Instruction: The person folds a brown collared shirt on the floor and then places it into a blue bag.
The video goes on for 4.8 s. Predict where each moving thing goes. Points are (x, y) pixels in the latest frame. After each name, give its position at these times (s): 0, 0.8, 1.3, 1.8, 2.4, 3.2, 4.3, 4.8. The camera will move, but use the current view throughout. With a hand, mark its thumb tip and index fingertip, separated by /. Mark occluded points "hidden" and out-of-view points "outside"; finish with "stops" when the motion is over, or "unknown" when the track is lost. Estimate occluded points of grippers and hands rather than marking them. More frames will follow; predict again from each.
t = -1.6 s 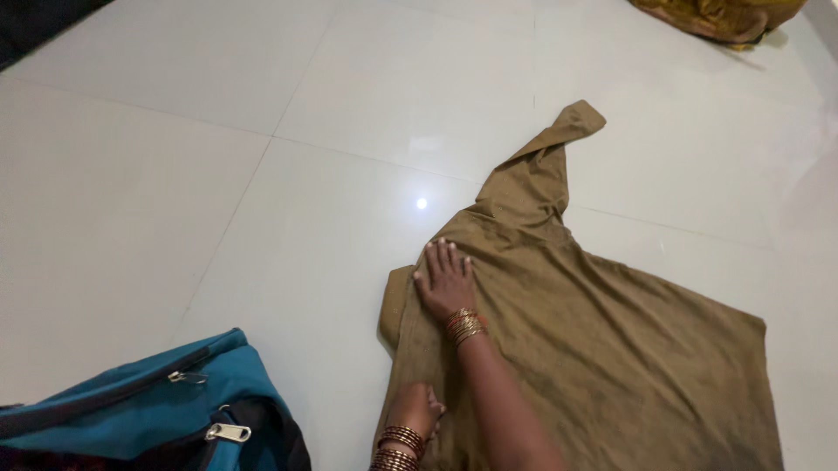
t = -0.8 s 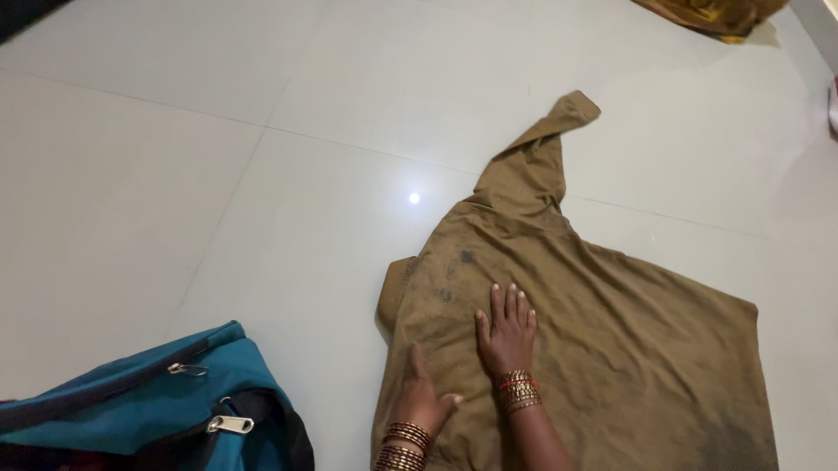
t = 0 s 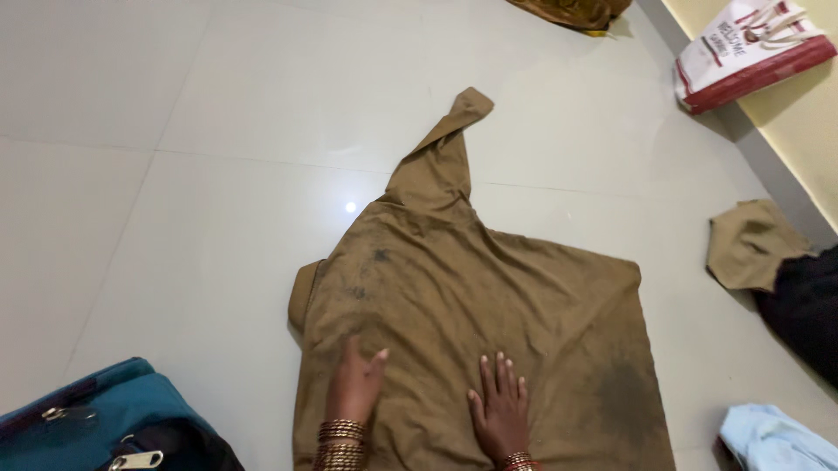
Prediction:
brown collared shirt: (465, 347) (463, 352) (472, 334) (479, 326) (474, 341) (480, 337) (471, 358) (462, 337)
left hand: (386, 353)/(353, 337) (440, 382)/(412, 339) (437, 380)/(404, 336) (438, 439)/(412, 344) outside/(381, 402) (418, 457)/(419, 443) (396, 419)/(402, 413) (413, 333)/(417, 321)
right hand: (474, 390)/(488, 356) (484, 294)/(498, 270) (479, 258)/(494, 235) (596, 374)/(624, 363) outside outside outside (661, 415)/(658, 409)

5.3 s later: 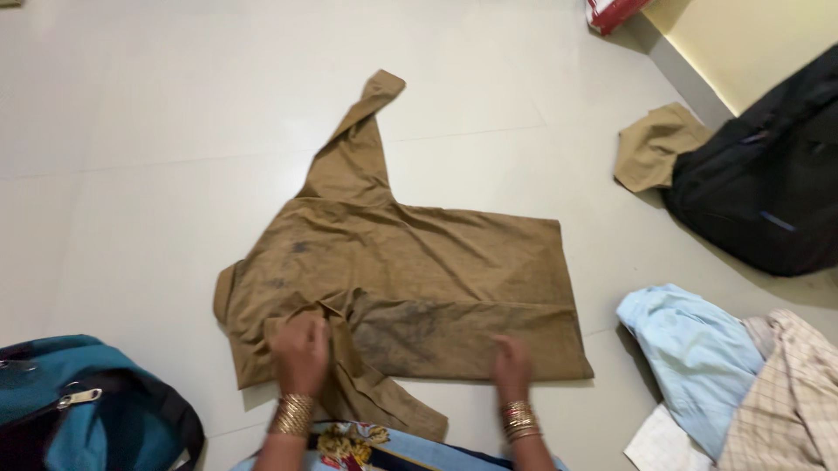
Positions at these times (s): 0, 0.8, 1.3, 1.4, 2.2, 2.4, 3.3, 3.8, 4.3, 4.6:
brown collared shirt: (393, 288) (392, 290) (392, 287) (390, 285) (383, 290) (389, 294) (396, 302) (385, 308) (404, 306) (411, 309)
left hand: (320, 322)/(315, 321) (401, 356)/(371, 307) (395, 360)/(369, 306) (396, 368)/(370, 309) (391, 375)/(364, 309) (384, 378)/(363, 315) (330, 368)/(331, 375) (320, 342)/(309, 335) (272, 335)/(304, 329) (281, 331)/(285, 340)
right hand: (503, 347)/(498, 337) (503, 327)/(523, 306) (503, 323)/(537, 316) (433, 334)/(440, 307) (547, 322)/(573, 305) (546, 323)/(572, 305) (416, 401)/(424, 402) (524, 291)/(520, 271) (655, 311)/(664, 318) (657, 329)/(666, 328)

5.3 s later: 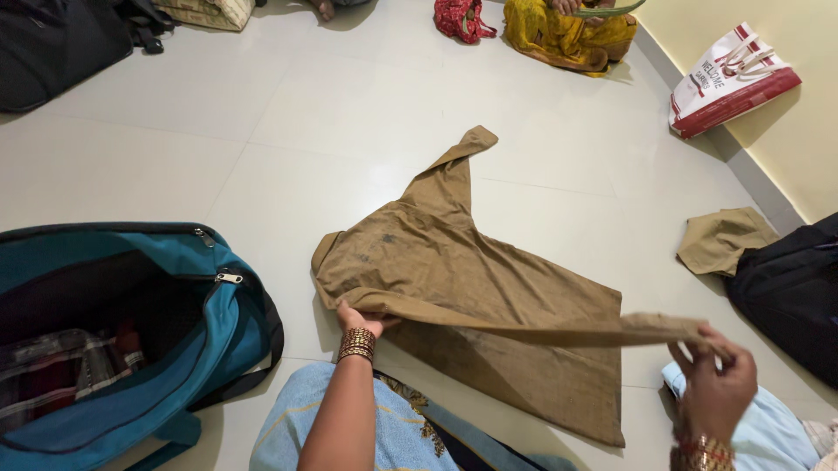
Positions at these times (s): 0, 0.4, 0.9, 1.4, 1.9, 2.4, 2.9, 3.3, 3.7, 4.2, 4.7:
brown collared shirt: (465, 298) (470, 287) (465, 289) (467, 285) (469, 298) (477, 292) (479, 292) (477, 285) (481, 290) stops
left hand: (341, 299)/(367, 292) (343, 302)/(365, 290) (356, 299)/(364, 296) (362, 297)/(357, 309) (354, 294)/(344, 306) (333, 277)/(329, 272) (328, 278)/(333, 270) (327, 275)/(330, 271) (340, 298)/(357, 274) (357, 290)/(363, 279) (326, 275)/(330, 267)
right hand: (703, 343)/(706, 343) (670, 213)/(677, 213) (639, 385)/(646, 385) (639, 382)/(650, 375) (569, 374)/(568, 360) (522, 364)/(532, 347) (527, 363)/(534, 348) stops

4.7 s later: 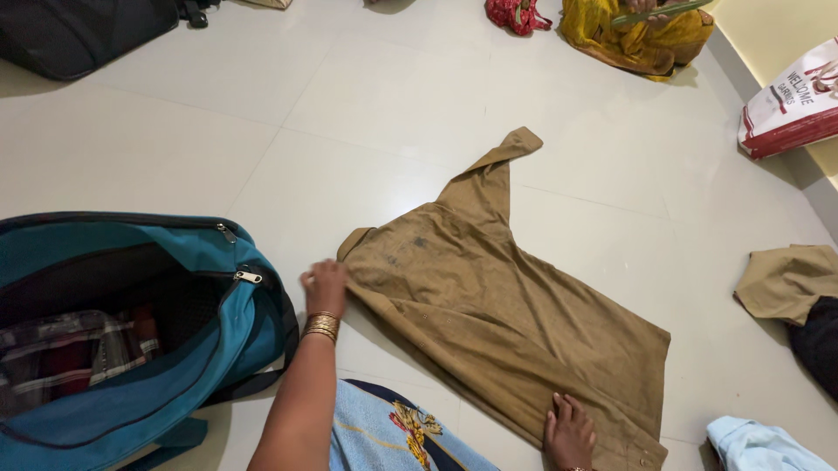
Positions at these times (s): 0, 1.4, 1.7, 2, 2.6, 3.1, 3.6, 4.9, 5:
brown collared shirt: (504, 314) (489, 312) (488, 318) (479, 310) (481, 319) (475, 318) (469, 319) stops
left hand: (336, 280)/(341, 273) (330, 285)/(339, 277) (432, 328)/(434, 324) (435, 349)/(451, 325) (472, 367)/(479, 342) (479, 359)/(482, 334) (472, 363)/(483, 336) (484, 365)/(490, 336) (489, 364)/(496, 334)
right hand: (548, 408)/(557, 387) (545, 409)/(553, 389) (546, 404)/(552, 391) (472, 354)/(484, 333) (472, 364)/(485, 341) (485, 362)/(498, 342) (553, 411)/(574, 387) (491, 382)/(506, 357) (527, 390)/(547, 367)

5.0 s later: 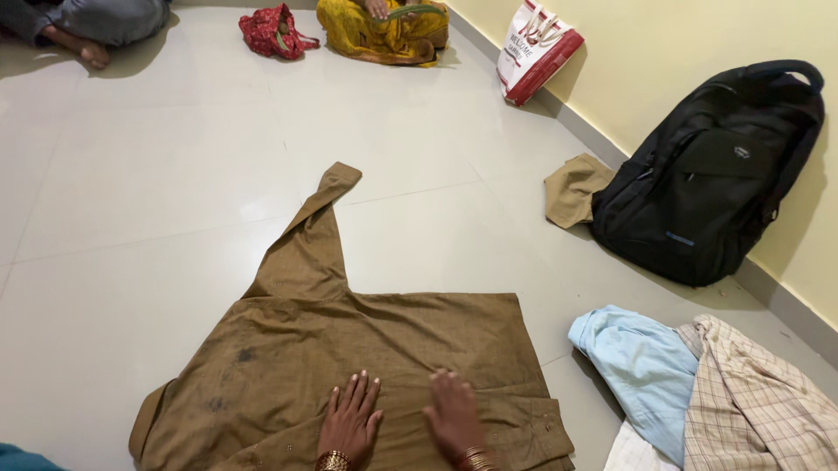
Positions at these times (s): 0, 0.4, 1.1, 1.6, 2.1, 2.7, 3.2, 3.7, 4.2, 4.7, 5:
brown collared shirt: (354, 373) (364, 376) (365, 381) (365, 381) (359, 378) (357, 384) (357, 387) (358, 408) (361, 397) (346, 417) (345, 415)
left hand: (380, 409)/(374, 375) (379, 399)/(369, 370) (196, 369)/(243, 341) (154, 308)/(191, 286) (342, 294)/(346, 278) (343, 286)/(346, 287) (336, 304)/(335, 304) (345, 418)/(346, 419) (357, 448)/(345, 440) (383, 441)/(380, 373) (393, 443)/(381, 374)
right hand: (428, 407)/(437, 373) (490, 385)/(503, 363) (537, 319)/(516, 309) (576, 254)/(609, 247) (507, 288)/(510, 274) (514, 282)/(512, 283) (541, 310)/(543, 303) (559, 425)/(559, 417) (560, 430)/(550, 419) (532, 350)/(540, 357) (534, 341)/(540, 351)

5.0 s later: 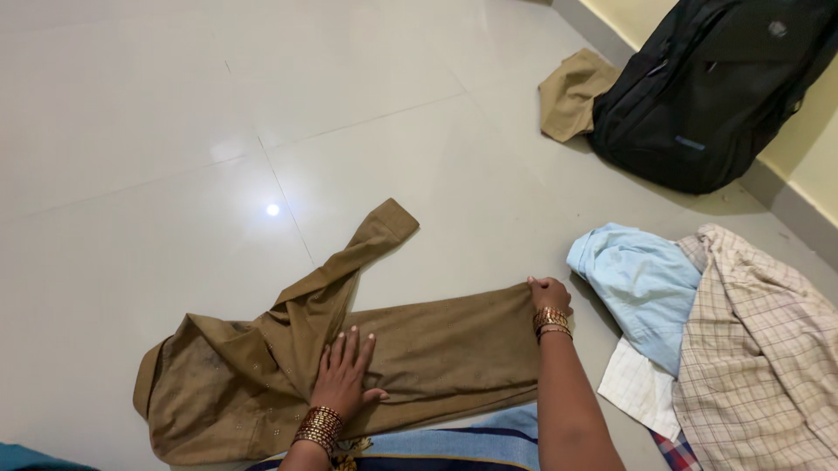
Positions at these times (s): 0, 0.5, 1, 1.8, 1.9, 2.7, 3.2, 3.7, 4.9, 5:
brown collared shirt: (340, 369) (349, 375) (345, 360) (340, 363) (338, 362) (344, 362) (350, 361) (355, 357) (365, 352) (367, 349)
left hand: (389, 397)/(370, 332) (397, 357)/(384, 328) (391, 364)/(383, 333) (392, 359)/(384, 328) (392, 359)/(383, 328) (391, 351)/(385, 320) (395, 365)/(388, 329) (379, 353)/(377, 322) (383, 342)/(382, 323) (383, 338)/(384, 326)
right hand: (529, 279)/(535, 288) (406, 350)/(401, 332) (476, 326)/(489, 302) (474, 320)/(487, 297) (473, 320)/(486, 296) (472, 316)/(486, 291) (476, 324)/(489, 300) (388, 338)/(388, 311) (434, 234)/(447, 225) (418, 221)/(438, 212)

